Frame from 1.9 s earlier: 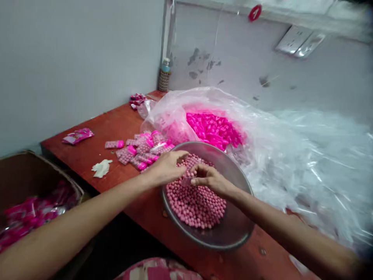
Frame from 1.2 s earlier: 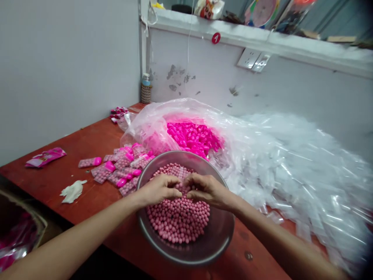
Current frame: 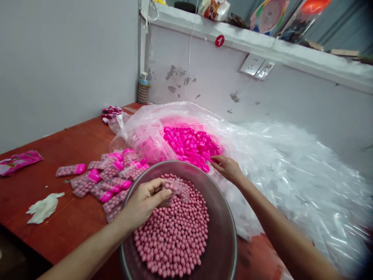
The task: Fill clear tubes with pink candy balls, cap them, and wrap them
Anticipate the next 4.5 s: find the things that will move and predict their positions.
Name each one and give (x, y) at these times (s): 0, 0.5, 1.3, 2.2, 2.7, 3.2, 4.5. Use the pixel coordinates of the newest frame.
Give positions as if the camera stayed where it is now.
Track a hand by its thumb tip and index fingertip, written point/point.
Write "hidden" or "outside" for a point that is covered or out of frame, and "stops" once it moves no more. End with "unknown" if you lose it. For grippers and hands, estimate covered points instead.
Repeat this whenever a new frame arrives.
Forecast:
clear plastic candy tube: (169, 190) (165, 192) (169, 201) (164, 197) (162, 206) (134, 161) hidden
bright pink plastic cap: (212, 162) (181, 195) (180, 198) (183, 193) (174, 204) (144, 153) hidden
left hand: (173, 192)/(175, 188) (170, 192)/(174, 183) (177, 203)/(185, 202) (170, 196)/(178, 188) (171, 204)/(174, 207) (140, 161)/(140, 150) (175, 206)/(179, 196)
right hand: (212, 162)/(211, 159) (182, 201)/(182, 193) (184, 206)/(183, 193) (196, 199)/(192, 186) (176, 205)/(173, 194) (203, 164)/(201, 162) (185, 203)/(185, 201)

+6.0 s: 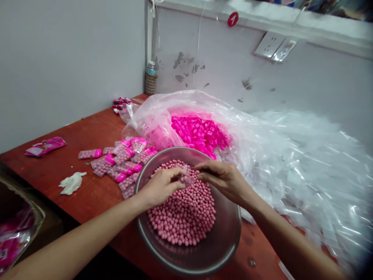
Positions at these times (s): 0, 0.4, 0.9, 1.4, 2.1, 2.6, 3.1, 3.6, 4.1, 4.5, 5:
clear plastic candy tube: (185, 176) (183, 172) (179, 170) (175, 171) (175, 181) (174, 182) (174, 174) (173, 173) (138, 144) (127, 146) hidden
bright pink plastic cap: hidden hidden hidden (218, 147) (180, 176) (180, 178) (180, 167) (174, 162) (146, 137) (135, 141) hidden
clear plastic candy tube: hidden hidden hidden hidden hidden hidden hidden hidden (180, 171) (179, 171) (187, 175)
left hand: (186, 183)/(191, 180) (183, 179)/(186, 173) (179, 168)/(182, 164) (177, 163)/(182, 168) (180, 184)/(179, 192) (179, 184)/(176, 193) (177, 173)/(184, 173) (174, 168)/(176, 171) (145, 140)/(146, 138) (134, 142)/(131, 135) (182, 175)/(187, 160)
right hand: (198, 174)/(194, 170) (201, 187)/(197, 185) (209, 140)/(212, 140) (216, 149)/(217, 148) (186, 184)/(185, 185) (185, 185)/(183, 182) (181, 181)/(178, 158) (171, 179)/(173, 155) (206, 158)/(207, 149) (185, 175)/(187, 168) (193, 175)/(199, 178)

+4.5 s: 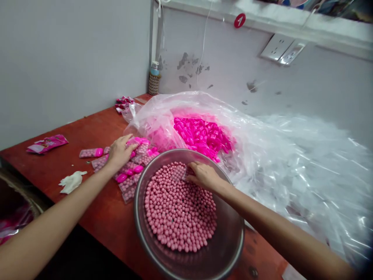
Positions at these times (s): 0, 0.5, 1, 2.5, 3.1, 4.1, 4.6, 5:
clear plastic candy tube: (181, 173) (190, 179) (193, 183) (192, 170) (183, 180) (181, 178) (183, 188) (176, 173)
bright pink plastic cap: hidden hidden hidden (205, 167) (194, 175) (203, 176) (197, 182) (190, 166)
left hand: (136, 142)/(133, 135) (185, 179)/(190, 163) (197, 185)/(196, 180) (193, 176)/(196, 169) (190, 180)/(196, 182) (190, 176)/(196, 170) (191, 183)/(200, 177) (184, 170)/(191, 163)
right hand: (187, 177)/(190, 171) (195, 179)/(202, 182) (202, 184)/(196, 177) (215, 171)/(213, 165) (197, 180)/(190, 169) (222, 177)/(210, 172) (200, 176)/(195, 174) (194, 158)/(188, 158)

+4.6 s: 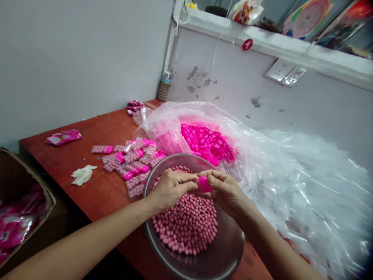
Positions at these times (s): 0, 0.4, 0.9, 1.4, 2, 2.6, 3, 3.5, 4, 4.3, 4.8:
clear plastic candy tube: (194, 185) (188, 172) (143, 148) hidden hidden hidden hidden hidden hidden hidden hidden
bright pink plastic cap: (204, 184) (198, 169) hidden hidden hidden hidden hidden hidden hidden hidden hidden
clear plastic candy tube: hidden hidden (184, 181) (198, 196) (206, 190) (200, 177) (197, 177) (196, 177) (194, 176) (193, 174) (188, 172)
bright pink plastic cap: hidden hidden hidden hidden hidden hidden hidden hidden (220, 159) (218, 157) (196, 163)
left hand: (198, 184)/(206, 180) (192, 171)/(199, 166) (153, 146)/(154, 138) (191, 183)/(194, 184) (207, 192)/(212, 195) (205, 180)/(205, 177) (199, 178)/(200, 171) (200, 175)/(201, 174) (198, 173)/(198, 174) (198, 173)/(199, 172) (195, 169)/(195, 171)
right hand: (207, 177)/(202, 176) (202, 161)/(196, 161) (188, 184)/(188, 179) (209, 207)/(209, 208) (208, 185)/(208, 199) (217, 173)/(213, 170) (223, 159)/(220, 159) (214, 157)/(217, 156) (217, 153)/(219, 152) (220, 157)/(218, 153) (195, 177)/(196, 168)

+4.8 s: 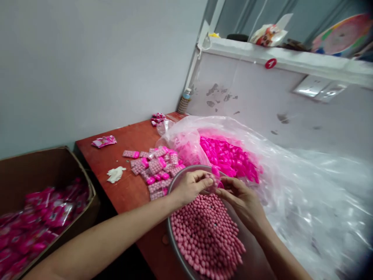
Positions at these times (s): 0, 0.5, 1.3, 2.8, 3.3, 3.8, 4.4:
clear plastic candy tube: (210, 183) (207, 183) (211, 193) (204, 181) hidden hidden (144, 192)
bright pink plastic cap: (217, 176) (214, 174) (217, 187) (211, 175) hidden hidden (152, 189)
clear plastic candy tube: hidden hidden hidden hidden outside outside (213, 210)
left hand: (218, 180)/(217, 182) (216, 180)/(215, 183) (214, 194)/(221, 201) (211, 181)/(211, 179) unknown
right hand: (216, 189)/(217, 180) (217, 187)/(217, 181) (221, 198)/(220, 198) (204, 196)/(216, 170) outside outside (216, 214)/(216, 214)

